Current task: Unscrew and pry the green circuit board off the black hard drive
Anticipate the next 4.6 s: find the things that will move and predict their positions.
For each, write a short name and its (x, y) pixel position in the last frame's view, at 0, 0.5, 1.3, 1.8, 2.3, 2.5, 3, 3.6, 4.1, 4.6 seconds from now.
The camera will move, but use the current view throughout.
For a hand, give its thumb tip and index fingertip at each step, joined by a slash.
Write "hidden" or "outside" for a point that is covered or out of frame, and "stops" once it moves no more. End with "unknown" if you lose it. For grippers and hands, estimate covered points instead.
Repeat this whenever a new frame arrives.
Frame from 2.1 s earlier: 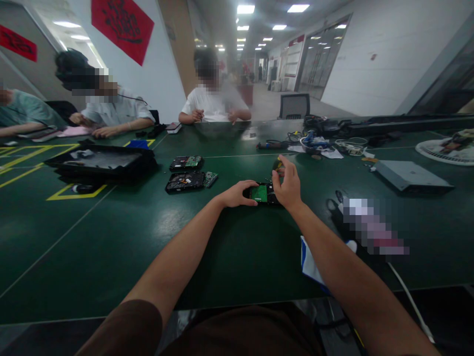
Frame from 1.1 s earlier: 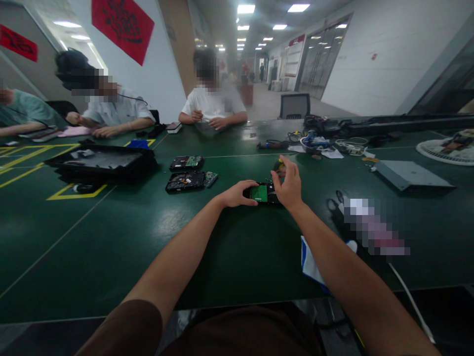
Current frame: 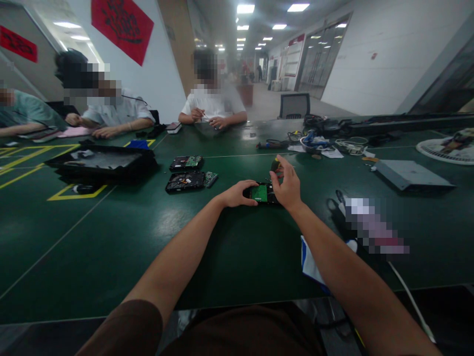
right hand: (273, 173)/(278, 155) (272, 173)/(277, 155) (274, 167)/(271, 162) (282, 162)/(272, 165) (284, 160)/(274, 165) (286, 160)/(273, 163) (280, 163)/(272, 167) (283, 162)/(273, 168) (287, 160)/(272, 166) (281, 163)/(275, 168)

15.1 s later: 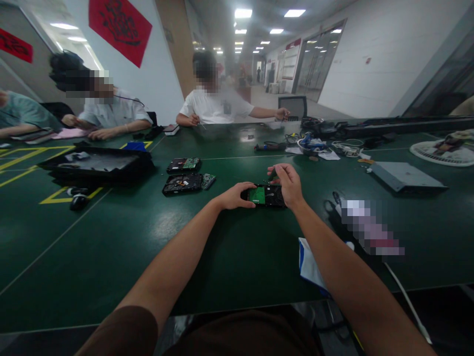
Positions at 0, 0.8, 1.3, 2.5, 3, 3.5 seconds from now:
right hand: (277, 166)/(274, 168) (278, 167)/(270, 168) (276, 169)/(269, 170) (280, 167)/(269, 169) (272, 169)/(271, 173) (269, 173)/(271, 166)

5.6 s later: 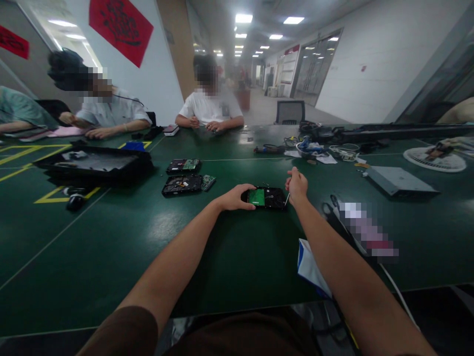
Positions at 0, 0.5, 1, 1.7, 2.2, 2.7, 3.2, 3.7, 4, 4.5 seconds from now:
yellow and black screwdriver: hidden (285, 182) hidden hidden hidden hidden (286, 192) (274, 189) (272, 190) (270, 191)

